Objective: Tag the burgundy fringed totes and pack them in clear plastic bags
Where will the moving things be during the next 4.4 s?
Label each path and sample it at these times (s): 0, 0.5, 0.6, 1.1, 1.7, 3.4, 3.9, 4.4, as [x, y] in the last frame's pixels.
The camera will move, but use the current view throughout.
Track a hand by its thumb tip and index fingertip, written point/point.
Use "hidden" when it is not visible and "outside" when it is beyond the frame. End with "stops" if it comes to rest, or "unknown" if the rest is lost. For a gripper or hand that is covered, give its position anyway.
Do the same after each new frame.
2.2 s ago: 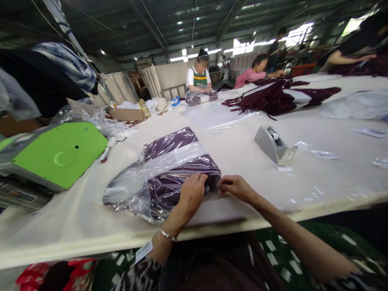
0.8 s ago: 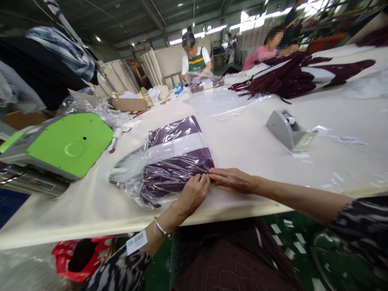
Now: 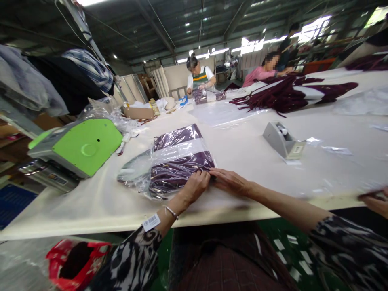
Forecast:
left hand: [205, 178]/[207, 176] [199, 175]/[204, 162] [200, 174]/[203, 159] [201, 166]/[202, 160] [197, 173]/[206, 168] [201, 176]/[208, 175] [206, 179]/[209, 176] [202, 176]/[207, 171]
right hand: [217, 183]/[208, 173] [211, 165]/[201, 157] [210, 163]/[200, 155] [205, 166]/[199, 156] [227, 162]/[223, 152] [270, 156]/[275, 158] [206, 173]/[213, 179] [204, 178]/[211, 182]

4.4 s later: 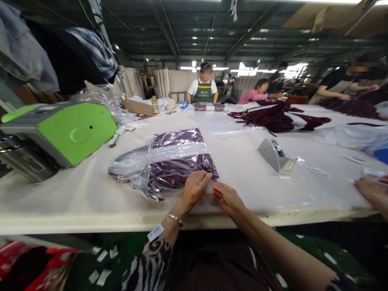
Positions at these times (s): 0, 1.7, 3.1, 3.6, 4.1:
burgundy tote in clear plastic bag: [176, 160] [148, 168] [175, 160] stops
right hand: [211, 181]/[215, 185] [185, 168]/[187, 166] [194, 192]/[191, 189] [193, 193]/[193, 196] [202, 180]/[202, 181]

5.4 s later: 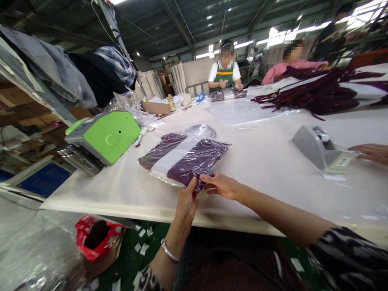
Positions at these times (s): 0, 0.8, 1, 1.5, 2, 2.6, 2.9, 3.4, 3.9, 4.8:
burgundy tote in clear plastic bag: [184, 157] [186, 156] [186, 156] [185, 156] [186, 157] [185, 158] [184, 158] [181, 158] [176, 159] [174, 159]
left hand: [197, 177]/[195, 175] [197, 179]/[197, 177] [200, 182]/[200, 181] [201, 182]/[201, 182] [205, 187]/[204, 185] [200, 184]/[201, 186] [199, 184]/[201, 187] [201, 186]/[201, 187] [199, 191]/[198, 187] [195, 189]/[193, 188]
right hand: [200, 176]/[202, 179] [204, 183]/[204, 178] [205, 184]/[206, 181] [203, 182]/[204, 183] [207, 185]/[205, 186] [205, 190]/[203, 185] [203, 187]/[203, 185] [201, 185]/[202, 187] [201, 186]/[202, 183] [341, 140]/[351, 135]

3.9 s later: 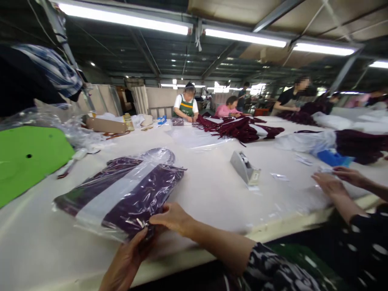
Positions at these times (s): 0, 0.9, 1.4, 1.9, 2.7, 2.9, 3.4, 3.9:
burgundy tote in clear plastic bag: [123, 192] [122, 192] [124, 193] [122, 193] [115, 201] [114, 203] [121, 200] [120, 200]
left hand: [150, 230]/[150, 224] [145, 229]/[143, 227] [145, 229]/[144, 226] [148, 228]/[149, 227] [149, 231]/[153, 230] [146, 232]/[150, 235] stops
right hand: [153, 222]/[154, 219] [254, 162]/[258, 159] [258, 177]/[265, 179] [229, 195]/[232, 196] [147, 224]/[161, 226] [149, 234]/[161, 226] [148, 236]/[153, 220] [147, 234]/[149, 229]

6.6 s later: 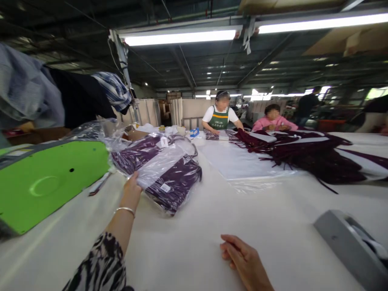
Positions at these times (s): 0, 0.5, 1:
right hand: [223, 243]/[219, 238] [221, 240]/[217, 238] [221, 239]/[215, 231]

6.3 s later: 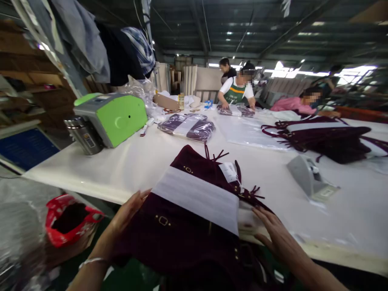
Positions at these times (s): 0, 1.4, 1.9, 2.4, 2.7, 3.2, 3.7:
burgundy fringed tote with white paper strip: [193, 212] [218, 192] [217, 199] [221, 189] [216, 193] [218, 191] [217, 188]
left hand: [145, 191]/[159, 190] [198, 145]/[192, 149] [196, 150]/[191, 151] [193, 137]/[188, 147] [192, 145]/[190, 146] [198, 150]/[196, 144] [195, 150]/[192, 147]
right hand: [256, 230]/[249, 213] [243, 150]/[244, 156] [241, 157]/[243, 162] [243, 149]/[244, 159] [240, 152]/[242, 156] [229, 146]/[231, 141] [247, 155]/[251, 154]

